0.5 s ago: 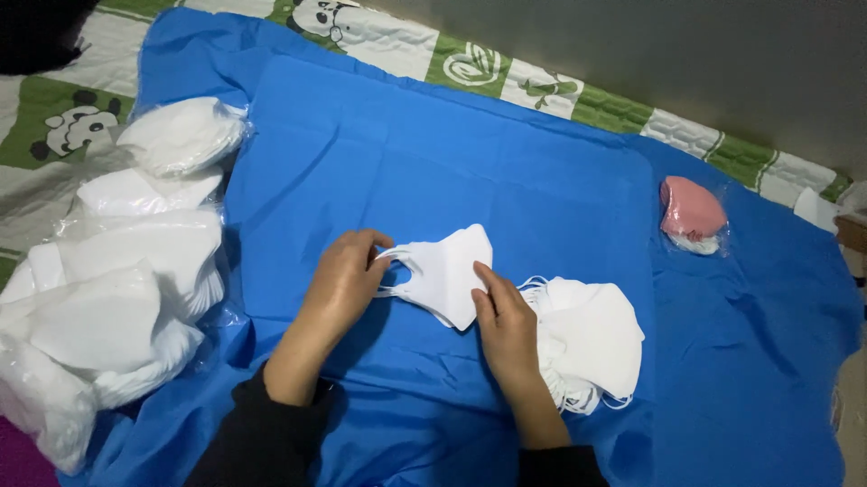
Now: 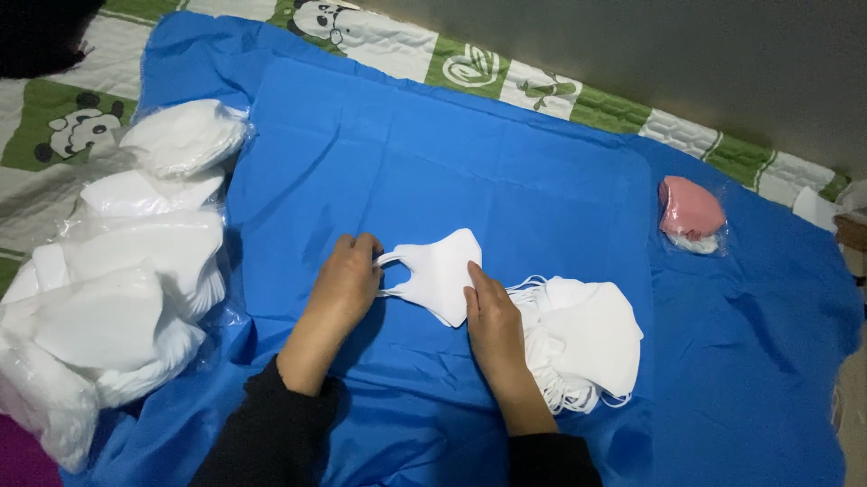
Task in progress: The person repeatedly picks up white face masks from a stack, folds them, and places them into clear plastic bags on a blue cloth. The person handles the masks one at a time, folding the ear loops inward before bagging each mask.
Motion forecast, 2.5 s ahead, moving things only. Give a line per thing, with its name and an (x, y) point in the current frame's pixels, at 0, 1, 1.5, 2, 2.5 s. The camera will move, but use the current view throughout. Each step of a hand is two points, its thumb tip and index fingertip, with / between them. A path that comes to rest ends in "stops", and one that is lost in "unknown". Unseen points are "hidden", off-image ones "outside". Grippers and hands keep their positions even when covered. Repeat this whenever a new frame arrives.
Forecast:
white face mask: (596, 338) (596, 338) (590, 332) (588, 331) (523, 338)
left hand: (375, 272)/(375, 252) (447, 304)/(450, 283) (490, 379)/(496, 369) (488, 373)/(494, 361) (477, 347)/(481, 328)
right hand: (468, 289)/(471, 262) (586, 327)/(616, 302) (600, 344)/(637, 322) (597, 343)/(638, 316) (536, 342)/(548, 302)

